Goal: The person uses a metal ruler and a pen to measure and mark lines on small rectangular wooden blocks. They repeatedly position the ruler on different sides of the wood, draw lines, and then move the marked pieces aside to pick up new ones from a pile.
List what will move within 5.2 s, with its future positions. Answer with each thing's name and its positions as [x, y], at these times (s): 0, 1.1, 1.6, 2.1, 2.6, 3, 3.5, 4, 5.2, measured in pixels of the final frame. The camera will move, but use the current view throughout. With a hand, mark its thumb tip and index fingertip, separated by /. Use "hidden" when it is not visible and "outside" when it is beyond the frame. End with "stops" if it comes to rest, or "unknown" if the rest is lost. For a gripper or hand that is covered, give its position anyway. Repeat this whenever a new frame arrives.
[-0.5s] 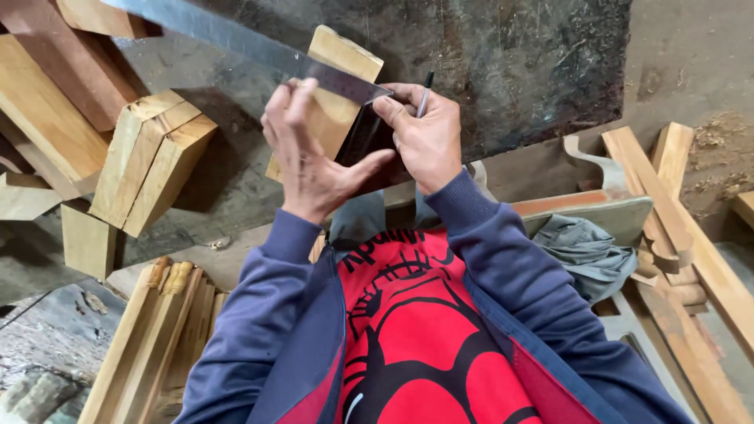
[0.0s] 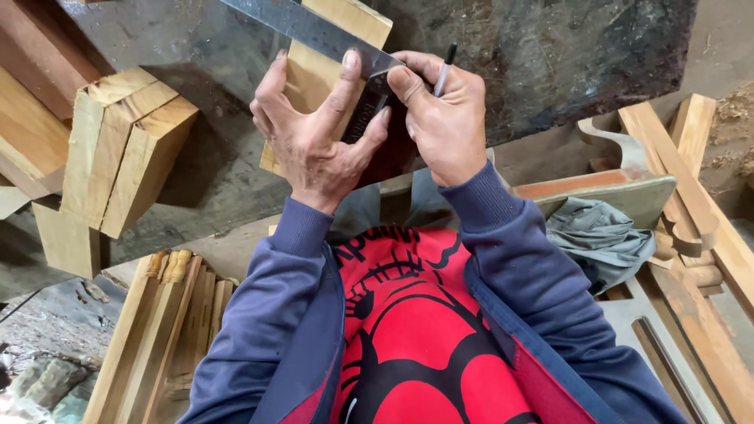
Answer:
metal try square with black handle: [324, 38] [303, 25] [304, 25] [304, 27] [304, 28] [309, 28] [302, 25] outside [273, 12]
small pale wooden block: [324, 85] [325, 74] [325, 72] [324, 73] [324, 74] [324, 73] [315, 72] [247, 99] [249, 115]
ballpoint pen: [443, 77] [443, 77] [443, 77] [443, 79] [444, 77] [443, 78] [440, 75] [389, 8] [416, 66]
left hand: [385, 101]/[351, 60] [384, 101]/[350, 57] [385, 102]/[350, 57] [385, 102]/[350, 57] [384, 102]/[350, 59] [385, 102]/[349, 59] [381, 100]/[346, 56] [351, 88]/[327, 54] [344, 93]/[324, 61]
right hand: [392, 71]/[391, 60] [393, 64]/[385, 58] [393, 64]/[387, 59] [394, 65]/[387, 59] [395, 66]/[386, 58] [394, 65]/[388, 60] [390, 60]/[380, 59] [358, 9]/outside [378, 59]/[385, 57]

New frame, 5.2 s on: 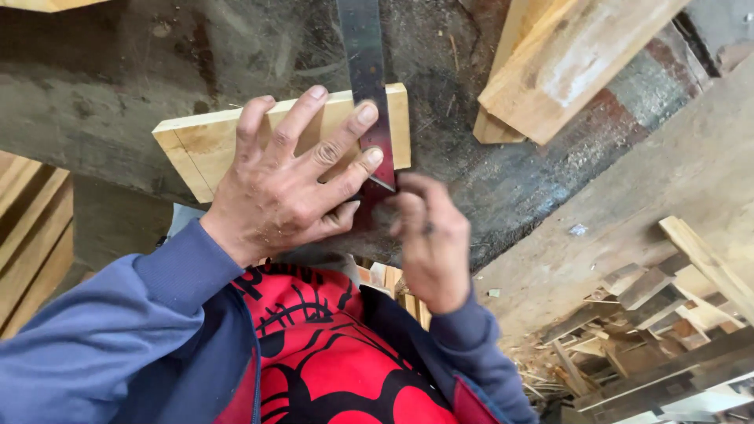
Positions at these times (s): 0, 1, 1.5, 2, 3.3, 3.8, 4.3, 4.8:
metal try square with black handle: [366, 71] [391, 404] [375, 251] [376, 233] [376, 229] stops
small pale wooden block: [283, 147] [266, 257] [328, 196] [332, 189] [330, 186] [332, 188] [326, 184] [326, 184]
ballpoint pen: [426, 224] [441, 409] [445, 233] [445, 223] [444, 219] [445, 222] [440, 217] [440, 214]
left hand: [362, 188]/[370, 153] outside/[379, 358] [346, 170]/[353, 144] [346, 162]/[348, 135] [345, 161]/[349, 137] [348, 168]/[349, 139] [342, 162]/[345, 137] [343, 161]/[346, 137]
right hand: [409, 195]/[399, 182] [409, 389]/[397, 334] [418, 203]/[416, 170] [418, 191]/[416, 169] [416, 189]/[416, 167] [422, 191]/[417, 172] [409, 185]/[415, 172] [411, 183]/[413, 167]

